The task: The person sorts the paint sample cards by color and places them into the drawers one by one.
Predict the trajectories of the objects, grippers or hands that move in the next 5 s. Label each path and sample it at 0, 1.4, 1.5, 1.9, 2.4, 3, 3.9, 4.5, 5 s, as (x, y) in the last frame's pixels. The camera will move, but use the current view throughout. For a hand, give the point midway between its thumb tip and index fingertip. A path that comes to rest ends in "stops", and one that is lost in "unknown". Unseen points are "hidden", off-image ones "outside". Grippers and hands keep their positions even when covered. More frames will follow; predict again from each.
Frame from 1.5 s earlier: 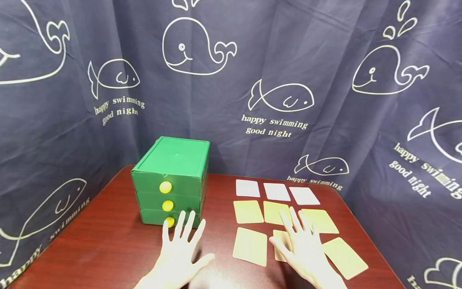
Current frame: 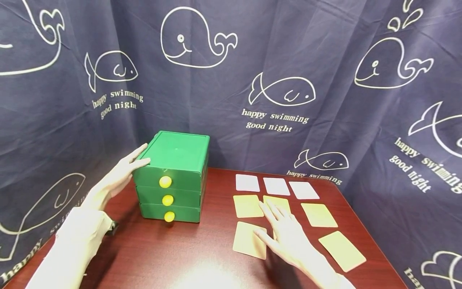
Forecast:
green top drawer with yellow knob: (167, 179) (167, 179) (167, 179) (167, 179) (167, 178) (167, 179) (163, 184) (162, 186) (161, 188)
right hand: (260, 217) (198, 193) (190, 193) (167, 192) (163, 184) (162, 187) (158, 195) (155, 201) (154, 206)

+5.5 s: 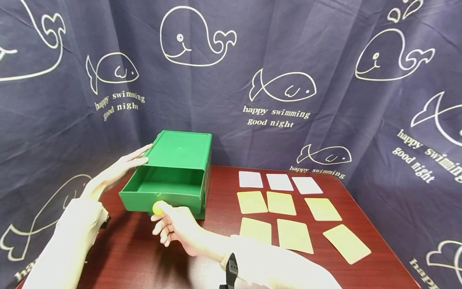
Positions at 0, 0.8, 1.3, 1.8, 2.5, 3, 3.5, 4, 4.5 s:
green top drawer with yellow knob: (162, 191) (161, 197) (158, 200) stops
tan paint sample card: (256, 231) (256, 231) (256, 231) (256, 231) (256, 231) (252, 232) (253, 232) (245, 225) (232, 197)
right hand: (155, 214) (152, 227) (149, 233) (151, 246) (246, 228) (259, 235) (258, 236) (250, 228) (237, 200)

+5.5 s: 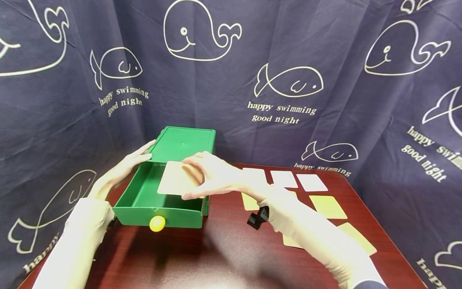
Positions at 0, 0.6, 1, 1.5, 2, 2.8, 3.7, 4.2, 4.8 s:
tan paint sample card: (178, 179) (165, 189) (168, 194) (173, 197) stops
tan paint sample card: (292, 242) (292, 242) (292, 242) (292, 242) (292, 242) (296, 231) (289, 227) (266, 200) (230, 180)
right hand: (187, 180) (173, 190) (173, 191) (200, 180) (270, 200) (297, 235) (291, 230) (267, 203) (230, 184)

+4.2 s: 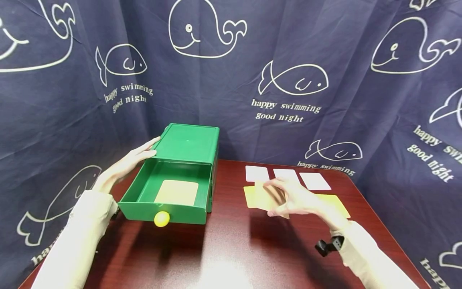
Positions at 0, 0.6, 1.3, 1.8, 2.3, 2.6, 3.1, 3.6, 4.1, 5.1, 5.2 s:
tan paint sample card: (270, 198) (234, 178) (181, 177) (172, 186) (177, 193) stops
tan paint sample card: (357, 236) (357, 236) (357, 236) (357, 236) (357, 236) (357, 236) (357, 236) (357, 236) (349, 238) (340, 232) (337, 230)
right hand: (270, 201) (234, 181) (186, 182) (178, 191) (181, 184) (231, 180) (322, 191) (349, 222) (350, 234) (342, 226) (338, 224)

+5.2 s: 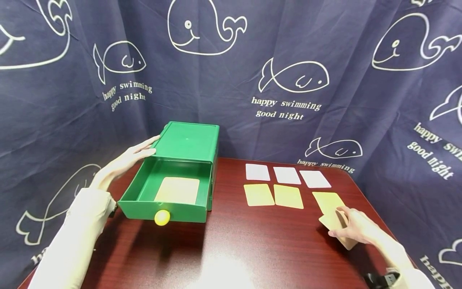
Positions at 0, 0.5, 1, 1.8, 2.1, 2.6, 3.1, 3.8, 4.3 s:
tan paint sample card: (339, 229) (321, 215) (299, 198) (265, 173) (253, 167) (228, 164) (192, 171) (174, 186) (183, 188)
right hand: (339, 221) (318, 209) (296, 193) (263, 169) (251, 164) (223, 162) (187, 169) (172, 188) (173, 183)

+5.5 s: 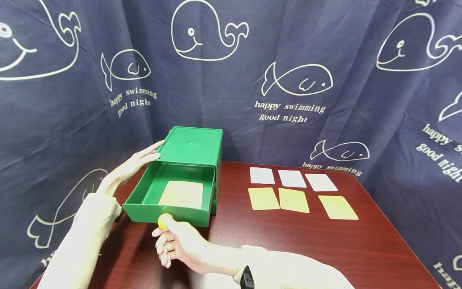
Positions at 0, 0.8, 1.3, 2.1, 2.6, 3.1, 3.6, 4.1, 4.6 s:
green top drawer with yellow knob: (170, 203) (173, 195) (176, 188) (180, 180) (182, 176) stops
green middle drawer with yellow knob: hidden hidden hidden (174, 195) (174, 195) (174, 195) (174, 195) (185, 196) (186, 197)
right hand: (160, 229) (165, 217) (169, 209) (176, 192) (178, 185) (180, 180) (173, 205) (182, 197) (183, 197)

